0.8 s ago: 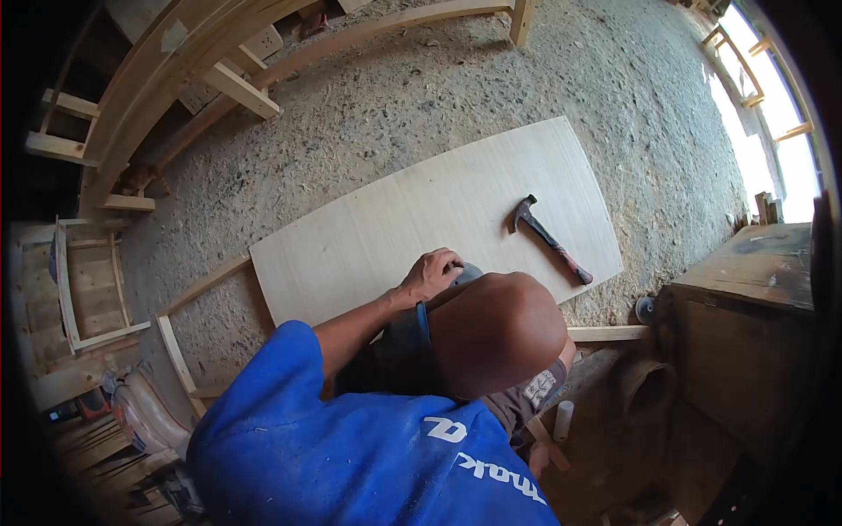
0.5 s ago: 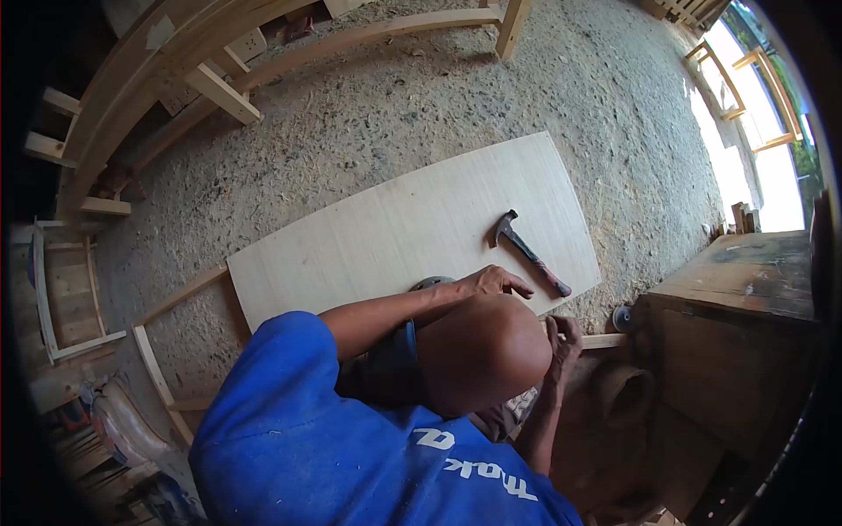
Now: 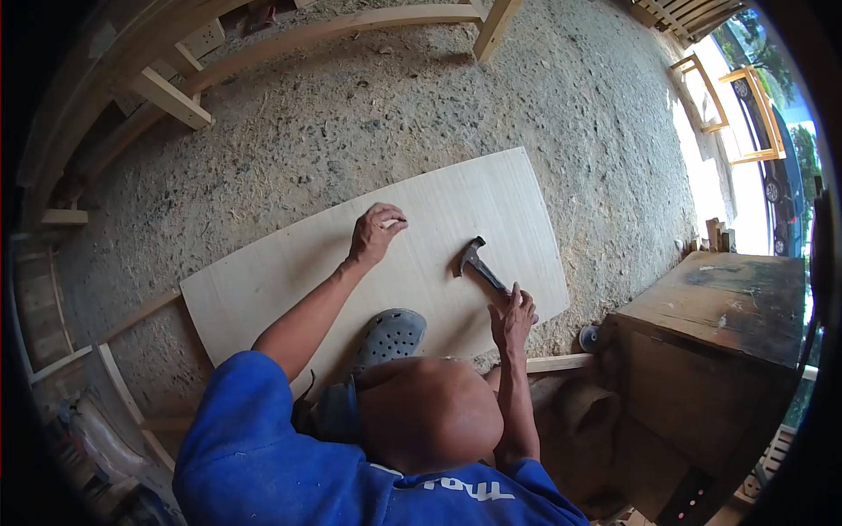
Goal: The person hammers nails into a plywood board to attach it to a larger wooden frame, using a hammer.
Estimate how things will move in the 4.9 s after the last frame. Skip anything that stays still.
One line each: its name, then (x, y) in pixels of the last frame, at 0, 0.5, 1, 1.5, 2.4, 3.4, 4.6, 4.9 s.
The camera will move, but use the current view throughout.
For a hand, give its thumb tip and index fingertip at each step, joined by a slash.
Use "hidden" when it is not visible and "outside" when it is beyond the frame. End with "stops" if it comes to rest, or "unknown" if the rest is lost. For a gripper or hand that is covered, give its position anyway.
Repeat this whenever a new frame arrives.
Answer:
claw hammer with red and black handle: (491, 277) (471, 264) (428, 210) (420, 217) (425, 223) (421, 222) (448, 286) (448, 286)
small metal nail: (393, 221) (395, 184) (395, 186) (397, 188) hidden hidden hidden hidden
left hand: (404, 225)/(402, 221) (394, 185)/(393, 182) (393, 189)/(395, 182) (394, 192)/(395, 184) (373, 190)/(367, 194) (373, 190)/(367, 194) (353, 223)/(355, 214) (350, 234)/(348, 224)
right hand: (494, 306)/(515, 285) (464, 291)/(472, 277) (424, 237)/(437, 202) (427, 244)/(436, 211) (429, 245)/(436, 228) (426, 237)/(429, 208) (445, 474)/(445, 473) (458, 449)/(461, 446)

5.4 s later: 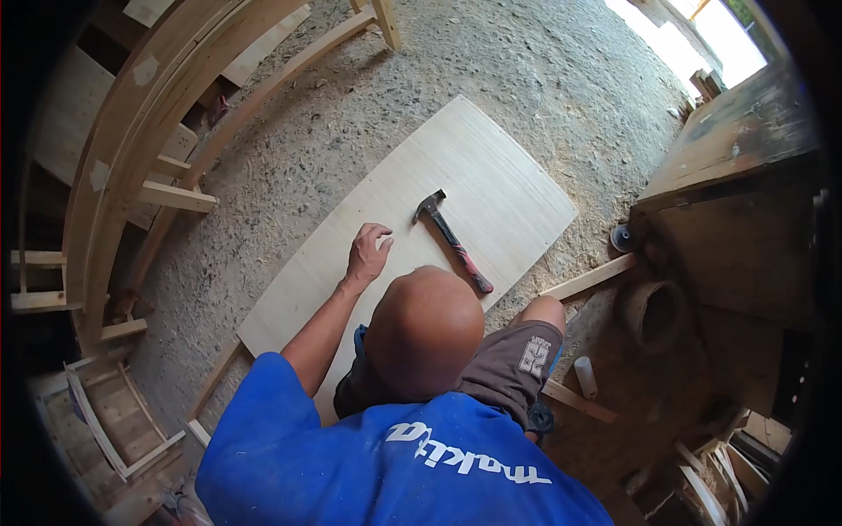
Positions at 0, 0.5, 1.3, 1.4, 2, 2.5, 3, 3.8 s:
claw hammer with red and black handle: (451, 239) (451, 239) (455, 235) (467, 231) (452, 129) (439, 136) (438, 140) (449, 147)
left hand: (390, 239)/(388, 231) (460, 262)/(463, 257) (414, 122)/(412, 123) (417, 124)/(416, 125) (417, 127)/(417, 125) (416, 127)/(416, 124) (402, 141)/(398, 146) (404, 142)/(400, 148)
right hand: (546, 409)/(551, 406) (576, 350)/(580, 350) (460, 247)/(465, 235) (467, 242)/(471, 231) (447, 145)/(451, 117) (441, 148)/(442, 119) (441, 147)/(446, 124) (448, 162)/(447, 137)

